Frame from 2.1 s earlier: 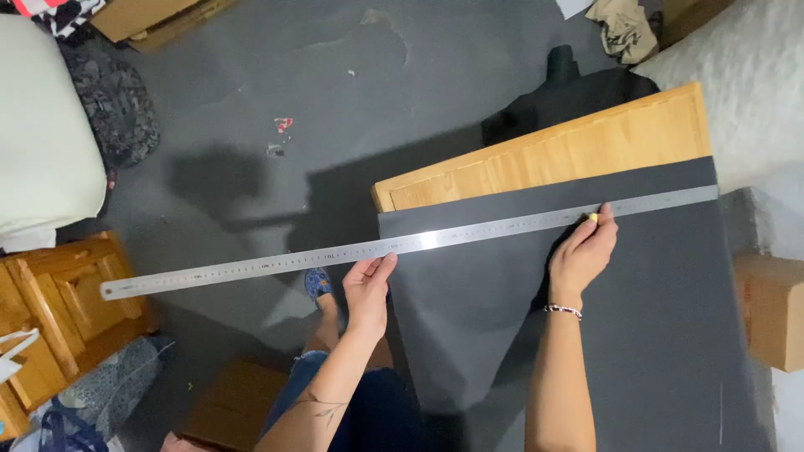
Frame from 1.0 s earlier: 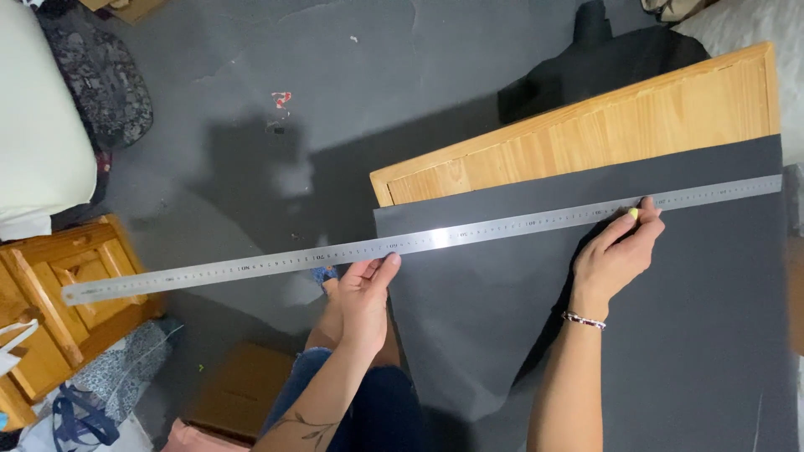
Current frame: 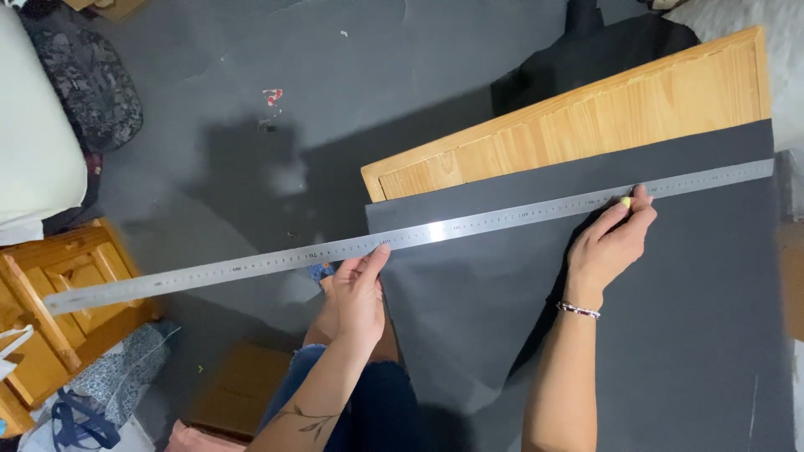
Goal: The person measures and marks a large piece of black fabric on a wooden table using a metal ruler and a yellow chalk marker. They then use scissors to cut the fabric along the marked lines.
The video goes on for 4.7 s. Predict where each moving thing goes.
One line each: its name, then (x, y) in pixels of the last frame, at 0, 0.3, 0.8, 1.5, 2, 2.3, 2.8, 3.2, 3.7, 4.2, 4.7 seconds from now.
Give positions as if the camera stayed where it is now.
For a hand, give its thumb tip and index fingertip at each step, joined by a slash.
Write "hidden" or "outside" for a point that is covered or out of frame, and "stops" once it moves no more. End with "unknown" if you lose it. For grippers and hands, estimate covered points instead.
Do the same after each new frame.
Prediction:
long metal ruler: (415, 235) (407, 240) (403, 243) (384, 248) (376, 248) (366, 251) (357, 253) (358, 251) (377, 247) (383, 246) (377, 249)
yellow chalk: (626, 202) (602, 202) (645, 180) (658, 170) (652, 170) (658, 171) (652, 171) (658, 169) (666, 170) (657, 182) (579, 199)
large black fabric sheet: (616, 308) (603, 305) (614, 324) (565, 305) (572, 296) (583, 289) (584, 288) (576, 298) (562, 302) (555, 301) (590, 300)
left hand: (381, 251)/(378, 240) (365, 258)/(355, 270) (331, 267)/(323, 258) (330, 271)/(325, 264) (332, 268)/(327, 286) (330, 269)/(331, 268) (331, 268)/(326, 258) (333, 265)/(330, 273) (340, 264)/(331, 265) stops
right hand: (629, 210)/(623, 203) (602, 204)/(604, 202) (649, 187)/(643, 173) (663, 176)/(655, 164) (655, 177)/(659, 154) (664, 177)/(652, 160) (661, 178)/(646, 179) (663, 174)/(664, 145) (674, 172)/(656, 178) (607, 173)/(651, 186) (502, 210)/(582, 189)

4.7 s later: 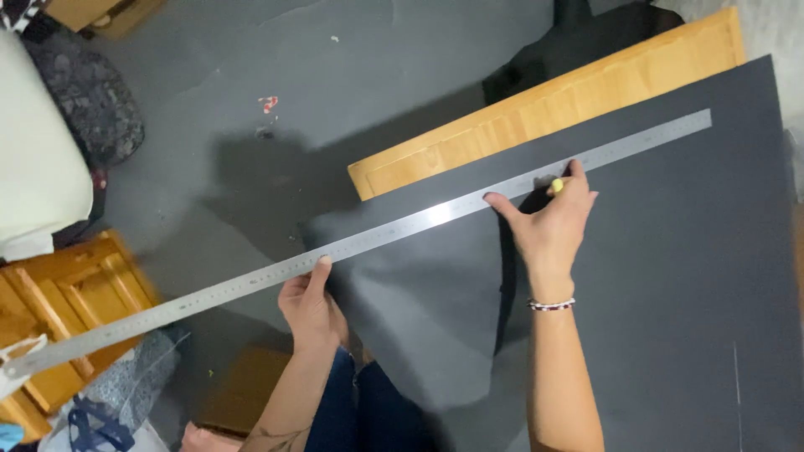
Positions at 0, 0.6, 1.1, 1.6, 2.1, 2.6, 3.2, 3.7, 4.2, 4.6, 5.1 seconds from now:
long metal ruler: (364, 242) (355, 241) (379, 242) (650, 154) (546, 171) (524, 169) (592, 161) (607, 158) (587, 162) (575, 166) (561, 170)
yellow chalk: (557, 186) (556, 174) (558, 177) (560, 175) (563, 174) (740, 168) (772, 104) (760, 104) (772, 96) (750, 95) (743, 96)
large black fabric sheet: (584, 289) (608, 279) (586, 293) stops
left hand: (332, 256)/(322, 259) (333, 253)/(324, 264) (344, 307)/(329, 333) (606, 157)/(638, 154) (587, 146)/(648, 130) (595, 157)/(640, 140) (683, 136)/(693, 141) (707, 127)/(704, 133) (699, 127)/(690, 133) (688, 126)/(689, 133) (673, 127)/(691, 128)
right hand: (483, 200)/(559, 176) (478, 201)/(552, 186) (485, 199)/(560, 180) (529, 174)/(604, 151) (513, 200)/(579, 179) (748, 170)/(719, 161) (774, 105)/(772, 97) (759, 112)/(769, 100) (778, 93)/(776, 85) (753, 92)/(748, 91) (742, 95)/(741, 95)

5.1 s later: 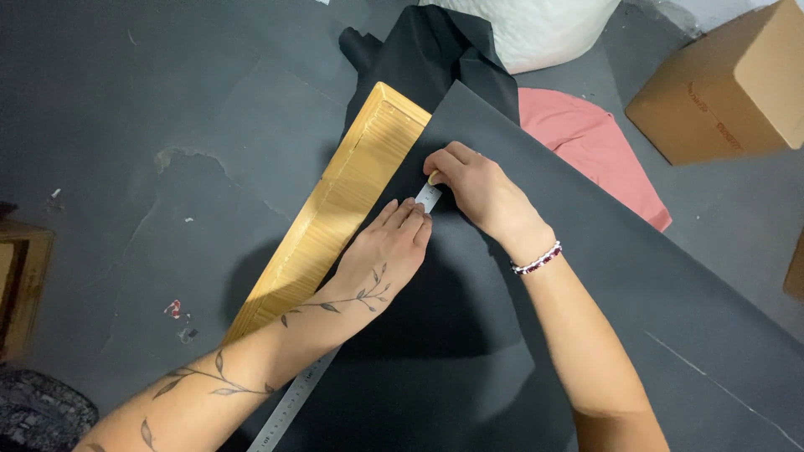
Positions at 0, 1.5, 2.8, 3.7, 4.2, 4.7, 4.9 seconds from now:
long metal ruler: (314, 373) (488, 412) (617, 323) (565, 285) (552, 275) (572, 288) (586, 296)
yellow chalk: (433, 177) (700, 413) outside (760, 447) outside stops
left hand: (408, 230)/(425, 218) (434, 449)/(442, 400) (490, 281)/(480, 241) (483, 264)/(471, 225) (484, 260)/(469, 218) (478, 261)/(469, 219) (472, 259)/(471, 221)
right hand: (430, 180)/(434, 175) (721, 425)/(702, 422) outside outside/(763, 433) outside outside outside/(781, 450)

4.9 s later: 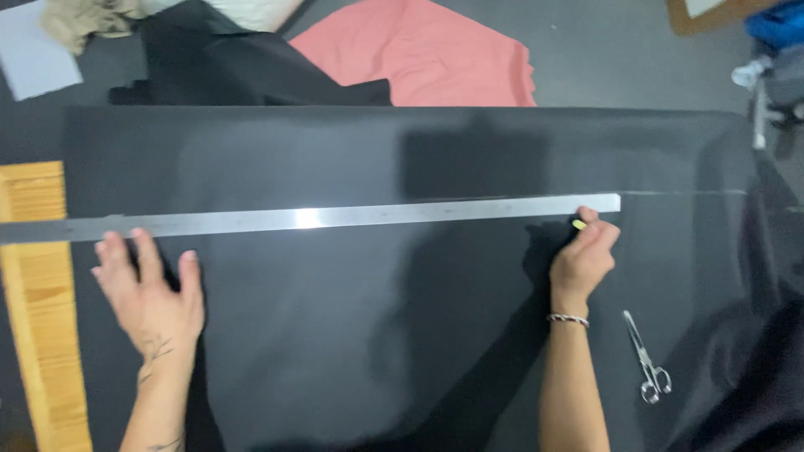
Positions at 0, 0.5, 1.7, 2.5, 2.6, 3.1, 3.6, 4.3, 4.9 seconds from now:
long metal ruler: (301, 218) (331, 214) (265, 222) (312, 219) (318, 218) (327, 218) (319, 219) (324, 220) (336, 220)
left hand: (186, 257)/(141, 230) (190, 252)/(148, 226) (183, 257)/(133, 231) (260, 232)/(132, 231) (260, 230)/(139, 230) (262, 230)/(138, 230) (274, 228)/(132, 232) (277, 229)/(132, 232) (280, 231)/(135, 233)

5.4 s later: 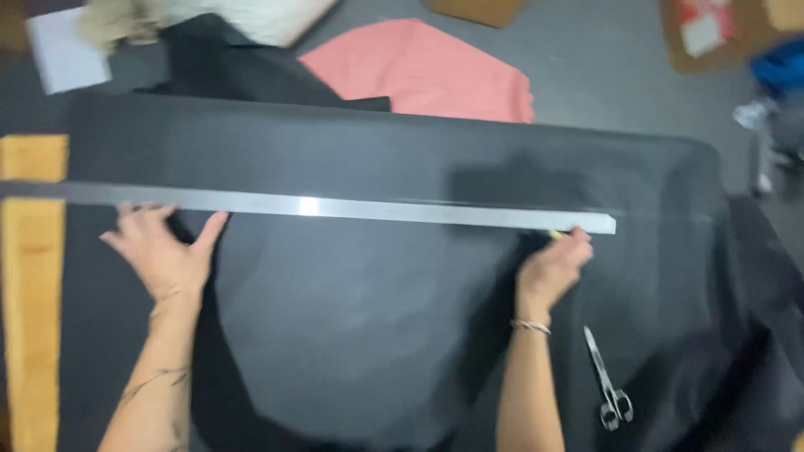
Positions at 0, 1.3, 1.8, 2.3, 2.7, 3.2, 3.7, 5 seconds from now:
long metal ruler: (304, 206) (338, 214) (353, 214) (353, 212) (354, 213) (358, 203) (330, 208) (311, 212)
yellow chalk: (555, 235) (582, 220) (589, 220) (591, 219) (590, 220) (556, 217) (619, 316) (516, 241)
large black fabric sheet: (421, 282) (421, 282) (421, 282) (421, 282) (421, 282) (420, 282) (419, 280) (396, 290)
left hand: (224, 218)/(175, 211) (179, 210)/(124, 207) (173, 208)/(154, 236) (174, 208)/(158, 242) (174, 208)/(160, 240) unknown
right hand: (568, 241)/(573, 229) (598, 222)/(590, 208) (604, 223)/(598, 209) (605, 222)/(596, 218) (605, 223)/(595, 223) (571, 220)/(562, 219) (638, 316)/(635, 311) (533, 239)/(523, 220)

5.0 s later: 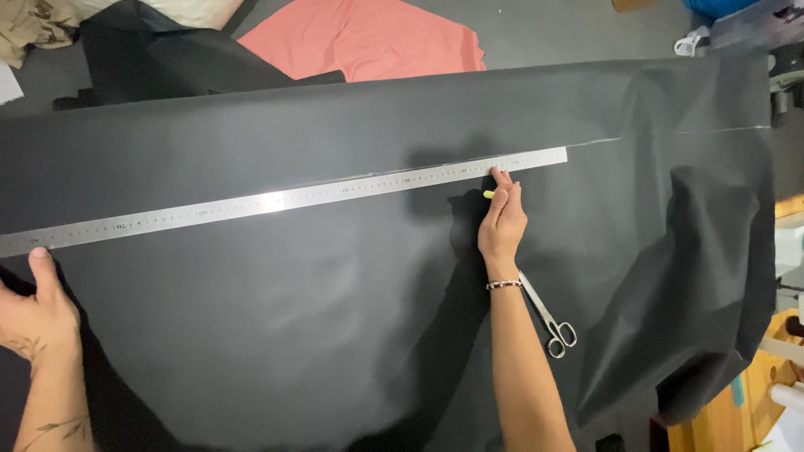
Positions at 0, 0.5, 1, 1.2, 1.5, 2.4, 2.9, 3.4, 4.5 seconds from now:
long metal ruler: (279, 201) (279, 203) (265, 205) (265, 205) (253, 208) (268, 204) (255, 210) (277, 205) (280, 208)
yellow chalk: (489, 195) (490, 195) (488, 195) (488, 196) (492, 195) (495, 195) (498, 198) (498, 197) (444, 170)
left hand: (35, 251)/(11, 262) (36, 251)/(11, 261) (34, 254)/outside (36, 253)/outside (48, 255)/outside (63, 247)/outside (70, 248)/outside (122, 231)/outside (150, 225)/(0, 249)
right hand: (504, 190)/(492, 173) (504, 190)/(493, 177) (505, 190)/(496, 170) (505, 191)/(496, 171) (507, 192)/(496, 170) (510, 190)/(500, 188) (513, 194)/(502, 173) (513, 193)/(508, 172) (451, 172)/(450, 169)

